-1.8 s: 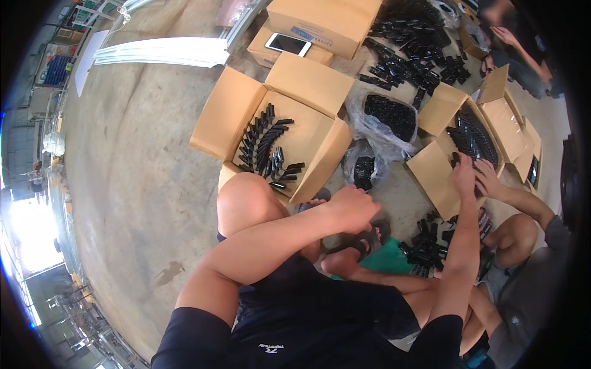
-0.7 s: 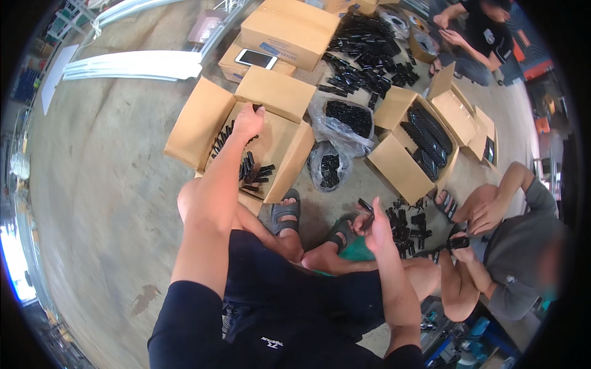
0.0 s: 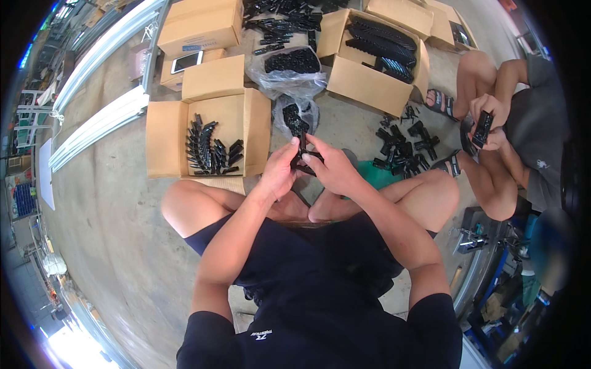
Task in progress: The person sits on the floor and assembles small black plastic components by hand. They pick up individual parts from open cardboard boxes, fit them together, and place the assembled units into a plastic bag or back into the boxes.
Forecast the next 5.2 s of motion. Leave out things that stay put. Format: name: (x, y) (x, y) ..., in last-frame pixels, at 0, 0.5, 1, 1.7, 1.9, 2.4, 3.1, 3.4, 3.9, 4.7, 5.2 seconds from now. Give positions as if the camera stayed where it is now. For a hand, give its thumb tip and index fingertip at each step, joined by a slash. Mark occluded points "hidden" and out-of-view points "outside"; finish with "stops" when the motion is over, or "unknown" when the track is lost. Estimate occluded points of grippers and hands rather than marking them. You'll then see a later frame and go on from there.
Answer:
black angled pipe joint half: (307, 151) (305, 138) (309, 140) (308, 140) (308, 140) (297, 139) (259, 90) (254, 93) (240, 83) (253, 91) (259, 94)
black angled pipe joint half: (298, 161) (297, 140) (302, 141) (302, 139) (302, 139) (292, 138) (257, 95) (253, 97) (240, 87) hidden hidden
left hand: (292, 140)/(307, 144) (296, 139)/(302, 135) (299, 138)/(304, 130) (298, 141)/(303, 137) (299, 142)/(302, 134) (297, 144)/(295, 134) (259, 100)/(251, 91) (258, 99)/(248, 90) (241, 95)/(230, 87) (259, 108)/(247, 89) (265, 108)/(255, 90)
right hand: (309, 156)/(309, 137) (309, 151)/(310, 135) (308, 156)/(306, 139) (308, 153)/(306, 138) (308, 153)/(306, 138) (305, 149)/(304, 141) (280, 65)/(280, 63) (278, 64)/(277, 62) (240, 67)/(236, 60) (261, 100)/(254, 93) (267, 100)/(262, 95)

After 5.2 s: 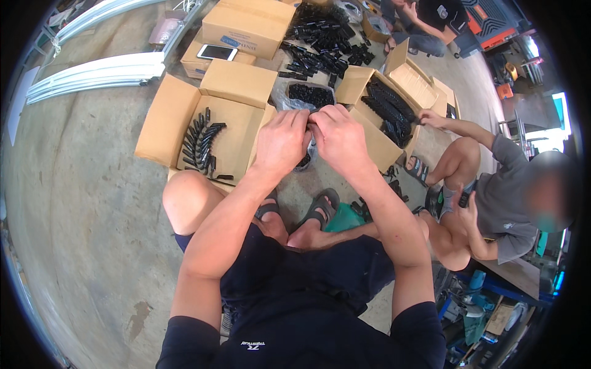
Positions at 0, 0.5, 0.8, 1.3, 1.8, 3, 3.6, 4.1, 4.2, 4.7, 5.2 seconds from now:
black angled pipe joint half: (310, 120) (309, 127) (311, 132) (323, 148) (322, 154) (322, 153) (325, 156) (318, 140) (307, 128) (307, 120) (309, 110)
black angled pipe joint half: hidden hidden (309, 136) (318, 150) (316, 154) (316, 155) (320, 158) (313, 141) (301, 128) (302, 123) (305, 112)
left hand: (307, 133)/(307, 114) (310, 135)/(309, 118) (311, 145)/(307, 129) (319, 136)/(322, 131) (319, 144)/(320, 134) (321, 148)/(320, 139) (322, 154)/(322, 144) (311, 132)/(311, 126) (300, 117)/(300, 112) (295, 113)/(292, 109) (304, 105)/(298, 104)
right hand: (317, 128)/(316, 122) (322, 132)/(319, 124) (330, 140)/(325, 117) (333, 144)/(328, 132) (332, 146)/(328, 137) (331, 148)/(331, 132) (331, 152)/(329, 136) (330, 133)/(328, 123) (319, 138)/(317, 137) (291, 172)/(293, 172) (298, 167)/(299, 164)

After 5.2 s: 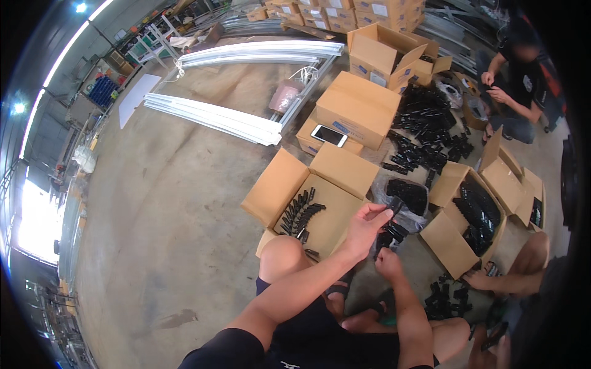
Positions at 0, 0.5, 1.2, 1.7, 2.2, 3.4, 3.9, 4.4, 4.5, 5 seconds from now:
black angled pipe joint half: (392, 217) (395, 239) (405, 247) (405, 249) (405, 249) (409, 249) stops
black angled pipe joint half: (389, 219) (390, 240) (400, 247) (400, 246) (400, 247) (405, 245) stops
small black screw: hidden (425, 235) (417, 250) (410, 245) (410, 246) hidden hidden hidden hidden hidden
left hand: (389, 212)/(385, 209) (388, 228)/(388, 222) (400, 243)/(401, 235) (399, 246)/(400, 237) (400, 249)/(399, 239) (402, 249)/(400, 240) stops
right hand: (380, 258)/(381, 256) (429, 241)/(426, 237) (420, 256)/(420, 247) (411, 251)/(412, 246) (411, 251)/(410, 248) (410, 254)/(410, 252) (411, 256)/(412, 255) stops

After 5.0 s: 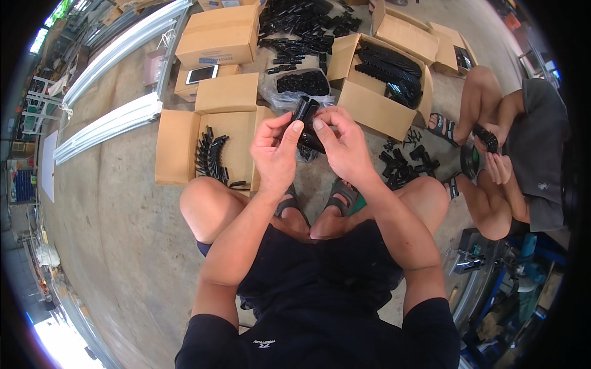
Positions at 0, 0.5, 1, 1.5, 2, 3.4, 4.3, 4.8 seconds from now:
black angled pipe joint half: (307, 120) (309, 122) (306, 123) (304, 146) (316, 130) (265, 85) (283, 104) (286, 100)
black angled pipe joint half: (300, 118) (302, 119) (299, 120) (299, 149) (312, 134) (263, 89) (281, 108) (284, 105)
left hand: (299, 125)/(292, 117) (298, 124)/(293, 118) (296, 123)/(292, 116) (294, 123)/(298, 130) (316, 148)/(313, 121) (272, 93)/(261, 81) (284, 119)/(276, 100) (286, 117)/(278, 99)
right hand: (314, 128)/(316, 124) (313, 129)/(315, 127) (314, 126)/(313, 126) (316, 155)/(297, 139) (320, 137)/(315, 116) (308, 85)/(311, 84) (299, 115)/(290, 105) (303, 115)/(291, 103)

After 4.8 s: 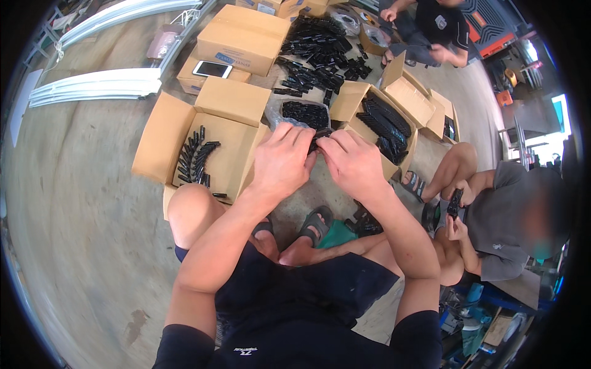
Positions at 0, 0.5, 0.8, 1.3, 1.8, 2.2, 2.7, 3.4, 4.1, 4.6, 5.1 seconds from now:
black angled pipe joint half: (319, 137) (316, 138) (317, 141) (318, 151) (328, 156) (302, 136) (288, 125) (306, 125) (322, 135) (326, 137) (318, 134)
black angled pipe joint half: (316, 141) (315, 146) (315, 149) (315, 153) (323, 157) (296, 135) (283, 126) (302, 129) (319, 139) (322, 141) (315, 138)
left hand: (311, 152)/(313, 134) (308, 153)/(310, 134) (309, 156)/(312, 137) (321, 164)/(318, 147) (324, 161)/(324, 146) (295, 126)/(294, 117) (274, 114)/(277, 115) (295, 122)/(296, 121) (317, 125)/(315, 127) (323, 126)/(319, 130) (314, 123)/(312, 127)
right hand: (329, 156)/(325, 142) (324, 150)/(323, 141) (323, 154)/(324, 144) (331, 159)/(327, 138) (334, 155)/(331, 142) (314, 147)/(310, 151) (283, 177)/(284, 176) (288, 160)/(291, 155) (293, 173)/(295, 170) (290, 172)/(292, 170) (296, 170)/(297, 166)

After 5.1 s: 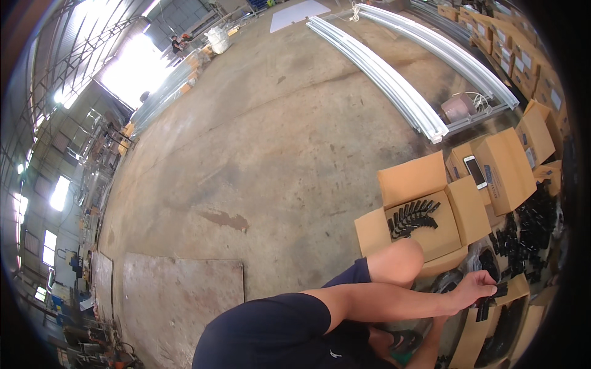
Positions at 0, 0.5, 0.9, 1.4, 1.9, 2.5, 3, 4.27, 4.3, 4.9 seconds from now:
black angled pipe joint half: (485, 296) (478, 293) (478, 299) (479, 296) (476, 298) (478, 286) (484, 287) (482, 283) (482, 284) (484, 289)
left hand: (494, 288)/(490, 289) (491, 279)/(489, 277) (490, 292)/(489, 288) (487, 297)/(488, 291) (487, 292)/(489, 285) (481, 276)/(481, 275) (488, 282)/(491, 276) (487, 276)/(489, 272) (487, 276)/(490, 272) (485, 287)/(488, 280)
right hand: (442, 297)/(444, 295) (495, 304)/(496, 301) (496, 313)/(500, 307) (490, 303)/(491, 297) (489, 302)/(491, 295) stops

